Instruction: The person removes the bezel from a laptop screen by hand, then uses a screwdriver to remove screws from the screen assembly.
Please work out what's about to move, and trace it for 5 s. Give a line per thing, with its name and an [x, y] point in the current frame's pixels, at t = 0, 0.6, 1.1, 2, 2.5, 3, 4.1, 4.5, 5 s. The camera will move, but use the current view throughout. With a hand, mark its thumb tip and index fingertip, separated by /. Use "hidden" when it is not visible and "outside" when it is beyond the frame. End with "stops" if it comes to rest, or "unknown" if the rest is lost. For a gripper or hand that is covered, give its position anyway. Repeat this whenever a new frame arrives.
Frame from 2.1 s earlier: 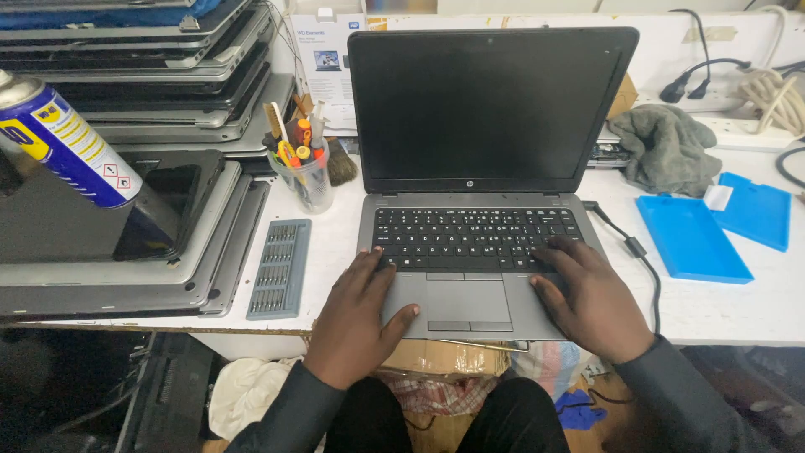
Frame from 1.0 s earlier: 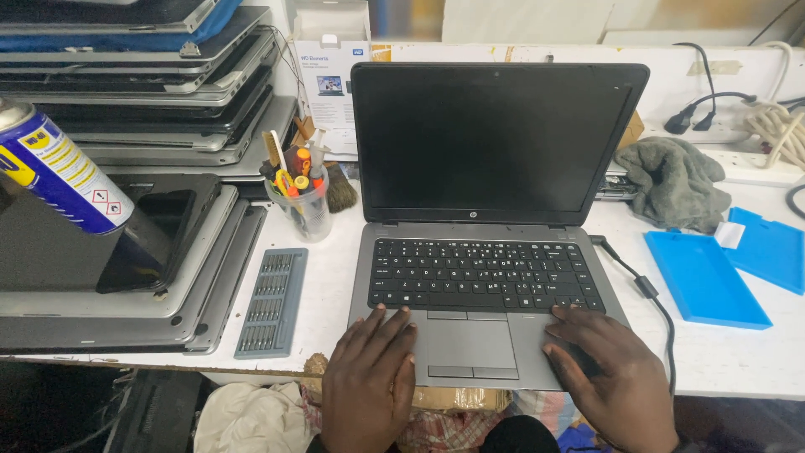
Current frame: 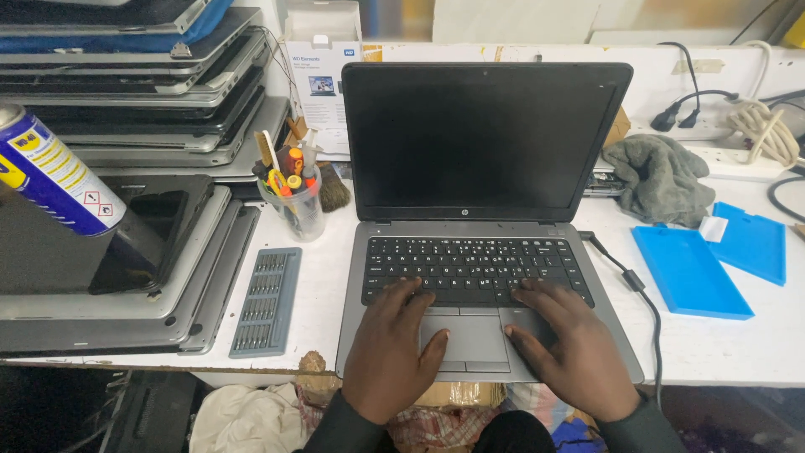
black laptop charger cable: [633, 281] [633, 281] [633, 281] [633, 281] [633, 281] [633, 281] [633, 281] [633, 281] [613, 253]
right hand: [509, 331]/[515, 296] [514, 333]/[521, 291] [514, 333]/[520, 293] [513, 334]/[519, 295] [513, 334]/[519, 295] [513, 334]/[520, 294] [514, 334]/[520, 296] [511, 332]/[517, 295] [595, 237]/[581, 218]

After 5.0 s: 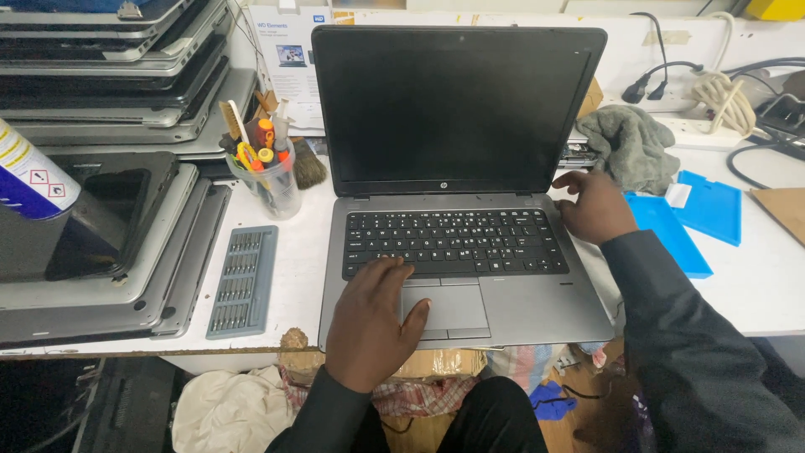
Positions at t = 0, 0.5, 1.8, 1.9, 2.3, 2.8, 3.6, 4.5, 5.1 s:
black laptop charger cable: [582, 218] [570, 200] hidden hidden hidden hidden hidden hidden hidden
left hand: [423, 303]/[409, 267] [423, 301]/[408, 267] [422, 304]/[408, 274] [422, 304]/[408, 275] [421, 309]/[407, 282] [422, 314]/[414, 272] [421, 262]/[413, 244] [418, 268]/[409, 248] [426, 221]/[423, 194]
right hand: [567, 205]/[555, 188] [571, 208]/[548, 197] [536, 317]/[529, 323] [506, 267]/[501, 262] [444, 238]/[445, 212] [448, 234]/[449, 211] [447, 232]/[448, 212] [449, 230]/[447, 212] [452, 206]/[453, 187]

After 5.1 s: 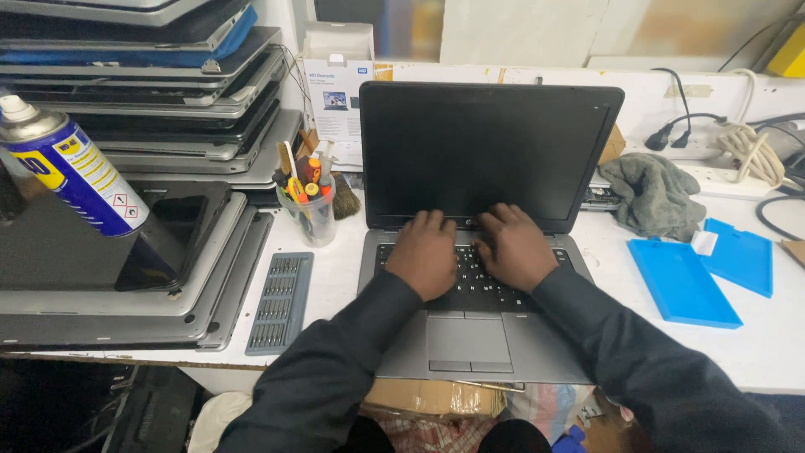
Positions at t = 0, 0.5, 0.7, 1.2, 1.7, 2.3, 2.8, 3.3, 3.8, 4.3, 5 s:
grey HP laptop: [469, 233] [469, 233] [469, 233] [469, 233] [469, 233] [477, 249] [475, 246] [475, 243] stops
left hand: [453, 255]/[452, 229] [462, 240]/[457, 218] [457, 241]/[456, 217] [457, 242]/[456, 217] [458, 236]/[459, 219] [461, 250]/[460, 236] [463, 248]/[460, 232] [463, 242]/[462, 229] [465, 242]/[464, 224] [465, 238]/[465, 224] [458, 239]/[465, 227]
right hand: [479, 242]/[480, 224] [477, 235]/[479, 218] [483, 235]/[481, 217] [483, 235]/[477, 219] [517, 226]/[518, 220] [525, 240]/[526, 243] [532, 242]/[535, 241] [580, 201]/[607, 185] [591, 197]/[607, 173] [594, 174]/[624, 146] [618, 123]/[636, 97]

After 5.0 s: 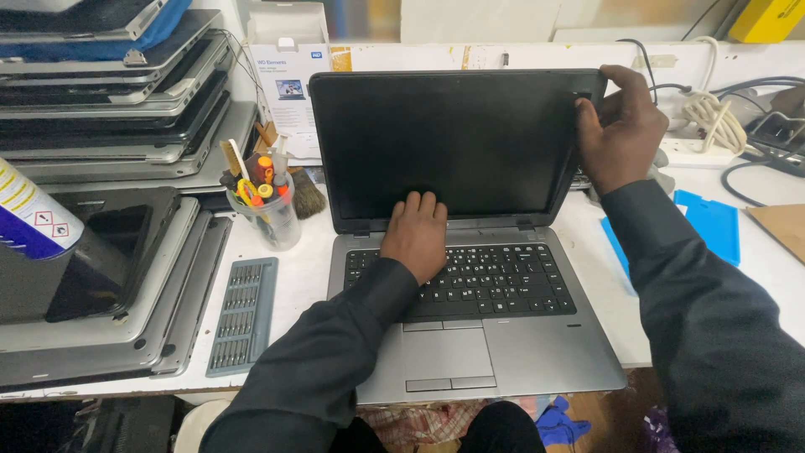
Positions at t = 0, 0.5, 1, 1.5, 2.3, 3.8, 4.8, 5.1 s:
left hand: [431, 233]/[437, 220] [454, 206]/[449, 197] [533, 88]/[531, 83] [530, 74]/[534, 79] [517, 85]/[524, 72] [352, 84]/[371, 80] [326, 143]/[290, 72] [329, 152]/[291, 95]
right hand: [587, 102]/[603, 73] [594, 103]/[608, 76] [596, 102]/[605, 75] [592, 107]/[594, 76] [540, 100]/[528, 59] [493, 105]/[486, 76] [458, 131]/[457, 73] [379, 245]/[375, 200]

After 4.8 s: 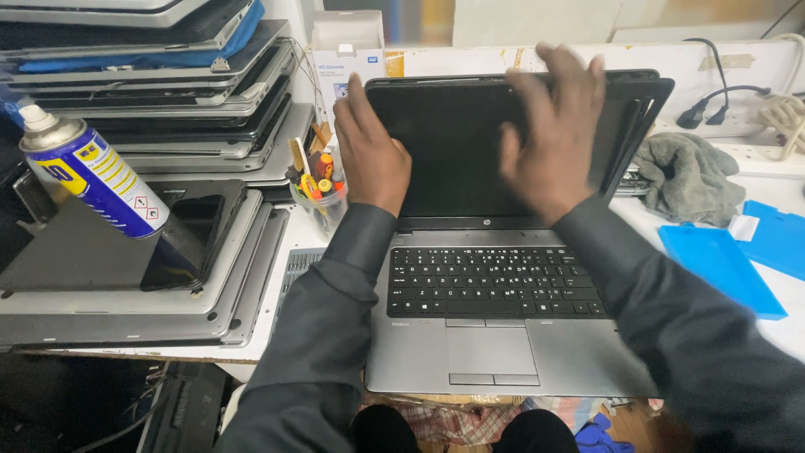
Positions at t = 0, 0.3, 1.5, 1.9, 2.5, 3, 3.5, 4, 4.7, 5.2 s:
grey HP laptop: [487, 234] [487, 234] [487, 234] [487, 234] [487, 234] [487, 234] [491, 238] [506, 262] [510, 274] [505, 271]
black plastic screen bezel: [509, 88] [513, 94] [508, 104] [519, 128] [519, 138] [526, 131] [522, 130] [536, 116] [539, 121] [506, 112]
left hand: [381, 143]/[354, 77] [382, 151]/[352, 98] [384, 192]/[359, 142] [383, 205]/[366, 158] [376, 219]/[377, 187] [370, 227]/[375, 199] [368, 235]/[390, 210] [364, 224]/[387, 221] [384, 211]/[395, 206] [385, 207]/[398, 200]
right hand: [510, 132]/[513, 77] [426, 241]/[424, 198] [444, 245]/[441, 215] [451, 239]/[449, 227] [475, 226]/[468, 224] [474, 234]/[466, 224] [462, 435]/[456, 327] outside/[467, 368] outside/[454, 405] outside/[451, 404]

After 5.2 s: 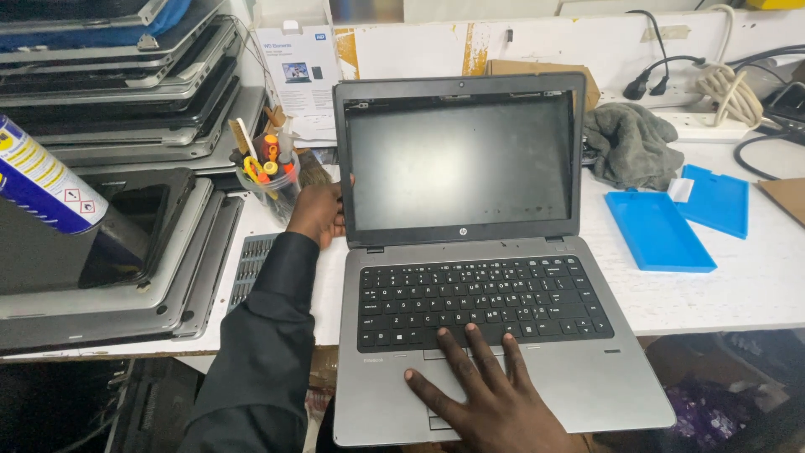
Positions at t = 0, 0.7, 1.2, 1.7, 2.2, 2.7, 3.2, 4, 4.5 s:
left hand: [345, 187]/[358, 180] [353, 187]/[333, 182] [382, 242]/[396, 224] [387, 231]/[395, 230] [399, 231]/[401, 229] [403, 228]/[405, 227] [469, 229]/[471, 226] [472, 227]/[472, 228] [510, 224]/[501, 224]
right hand: [426, 452]/[410, 373] [452, 347]/[434, 278] [447, 228]/[443, 223] [445, 226]/[442, 223] [445, 226]/[441, 228] [481, 227]/[479, 224] [515, 221]/[508, 215] [531, 220]/[527, 220] [535, 220]/[527, 215]

